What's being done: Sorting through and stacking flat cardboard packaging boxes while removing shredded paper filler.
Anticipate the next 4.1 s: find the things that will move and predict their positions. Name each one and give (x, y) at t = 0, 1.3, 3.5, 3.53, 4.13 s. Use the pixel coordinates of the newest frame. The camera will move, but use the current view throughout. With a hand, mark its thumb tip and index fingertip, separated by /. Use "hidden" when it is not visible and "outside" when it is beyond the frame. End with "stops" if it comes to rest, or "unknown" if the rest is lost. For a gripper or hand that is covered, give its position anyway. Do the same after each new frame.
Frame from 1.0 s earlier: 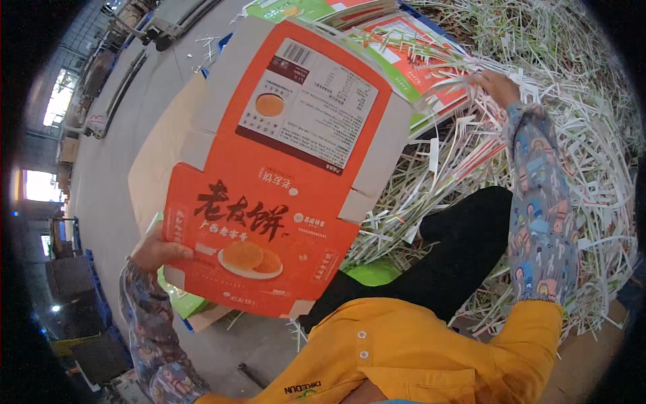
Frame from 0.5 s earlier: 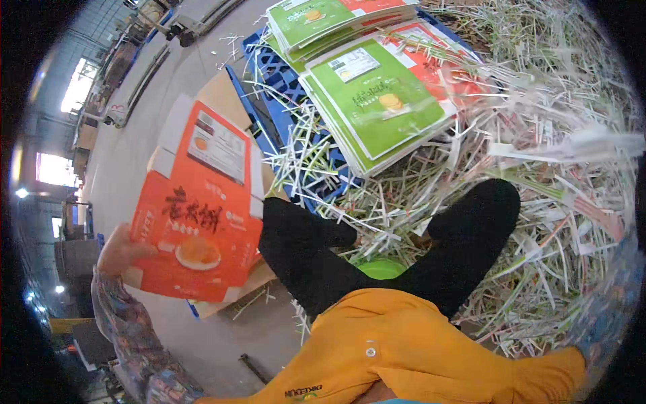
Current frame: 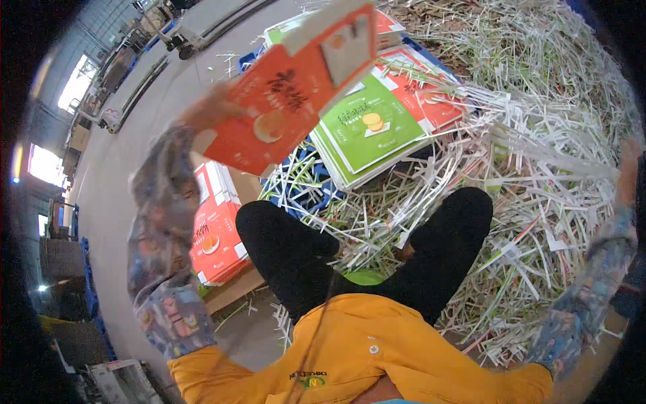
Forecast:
bundle of red flat box blanks: (296, 86) (355, 127) (209, 225) (209, 227) (203, 231)
left hand: (272, 110)/(273, 101) (306, 149)/(302, 138) (203, 271)/(200, 276) (203, 270)/(200, 275) (201, 278)/(196, 281)
right hand: (624, 153)/(628, 149) (367, 111)/(366, 100) (251, 247)/(257, 235) (252, 247)/(258, 235) (245, 264)/(249, 249)

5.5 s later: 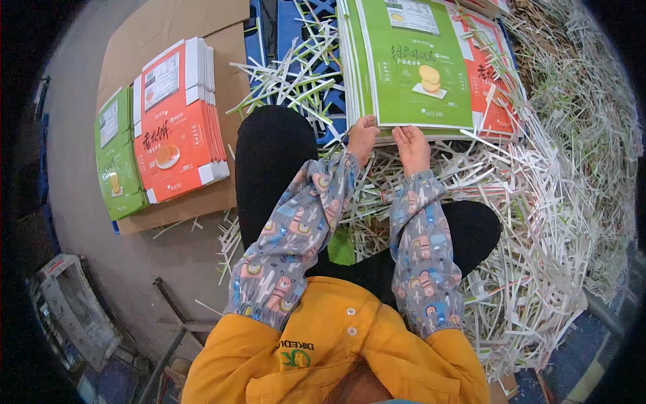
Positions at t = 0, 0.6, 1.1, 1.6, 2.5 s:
bundle of green and red printed sheets: (439, 59) (435, 61) (435, 63) (433, 64) (446, 70)
left hand: (378, 128)/(375, 118) (378, 127)/(381, 119) (381, 131)/(381, 123) (383, 124)/(385, 117) (352, 94)/(368, 99)
right hand: (413, 126)/(406, 122) (420, 125)/(413, 122) (426, 124)/(419, 122) (424, 125)/(418, 124) (446, 130)/(449, 121)

